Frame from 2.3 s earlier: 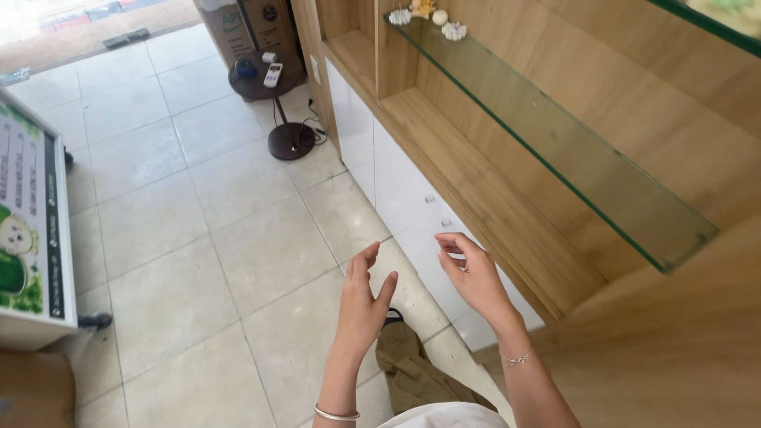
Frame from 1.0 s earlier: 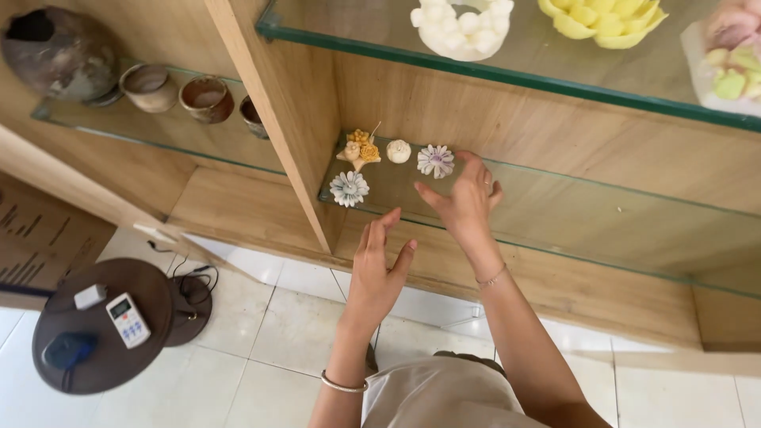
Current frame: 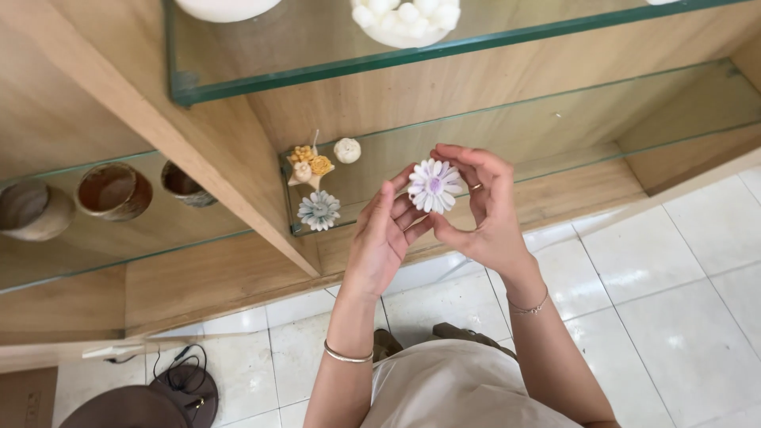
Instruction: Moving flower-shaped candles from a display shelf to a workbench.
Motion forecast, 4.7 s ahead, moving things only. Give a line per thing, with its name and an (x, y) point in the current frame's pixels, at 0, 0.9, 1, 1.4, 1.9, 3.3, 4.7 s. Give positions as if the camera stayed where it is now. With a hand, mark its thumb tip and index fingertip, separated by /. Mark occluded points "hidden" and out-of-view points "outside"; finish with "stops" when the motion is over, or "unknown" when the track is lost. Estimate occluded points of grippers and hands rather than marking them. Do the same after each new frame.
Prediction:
white and purple daisy candle: (434, 185) (633, 220) (682, 239) outside outside outside outside
left hand: (387, 188)/(414, 168) (631, 249)/(612, 198) (678, 268)/(656, 218) outside outside outside outside
right hand: (430, 214)/(465, 152) (710, 243)/(679, 181) outside/(737, 197) outside outside outside outside

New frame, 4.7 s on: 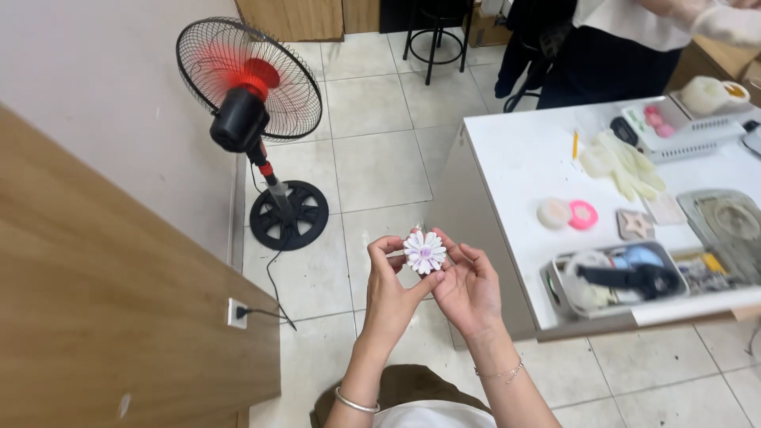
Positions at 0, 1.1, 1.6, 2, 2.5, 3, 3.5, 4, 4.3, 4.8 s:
white and purple daisy candle: (424, 252) outside outside outside outside outside outside outside outside outside
left hand: (441, 276)/(398, 243) outside outside outside outside outside outside outside outside outside
right hand: (463, 247)/(433, 232) outside outside outside outside outside outside outside outside outside

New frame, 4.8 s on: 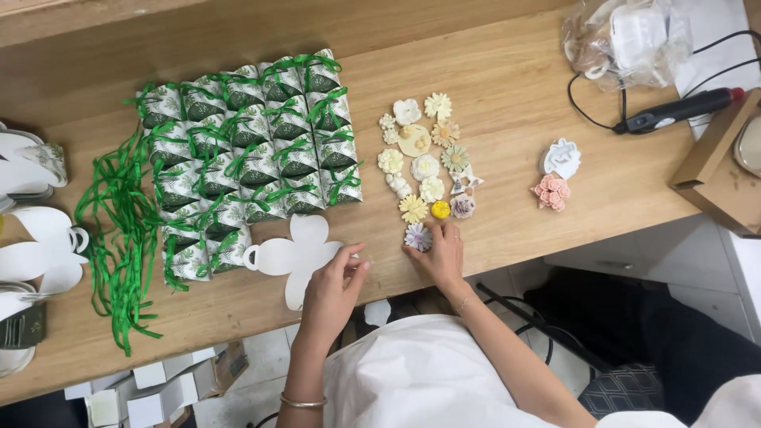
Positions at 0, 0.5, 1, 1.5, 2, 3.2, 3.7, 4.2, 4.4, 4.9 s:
left hand: (365, 266)/(361, 247) (394, 256)/(386, 243) (346, 288)/(327, 271) outside outside outside outside outside outside outside
right hand: (405, 248)/(425, 224) (421, 241)/(433, 215) (368, 215)/(358, 208) (255, 392)/(242, 392) outside unknown

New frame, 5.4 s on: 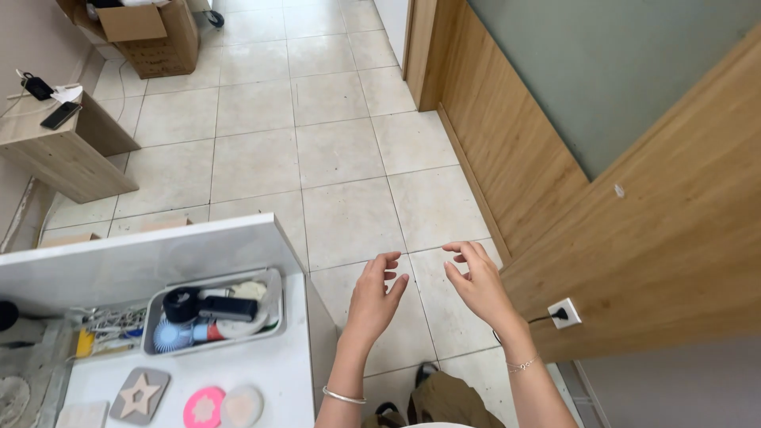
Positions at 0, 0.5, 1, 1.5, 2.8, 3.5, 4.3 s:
left hand: (406, 276)/(398, 254) (391, 124)/(382, 112) (367, 46)/(359, 39) outside outside outside outside
right hand: (445, 263)/(444, 248) (421, 113)/(419, 106) (394, 37)/(393, 35) outside outside outside outside

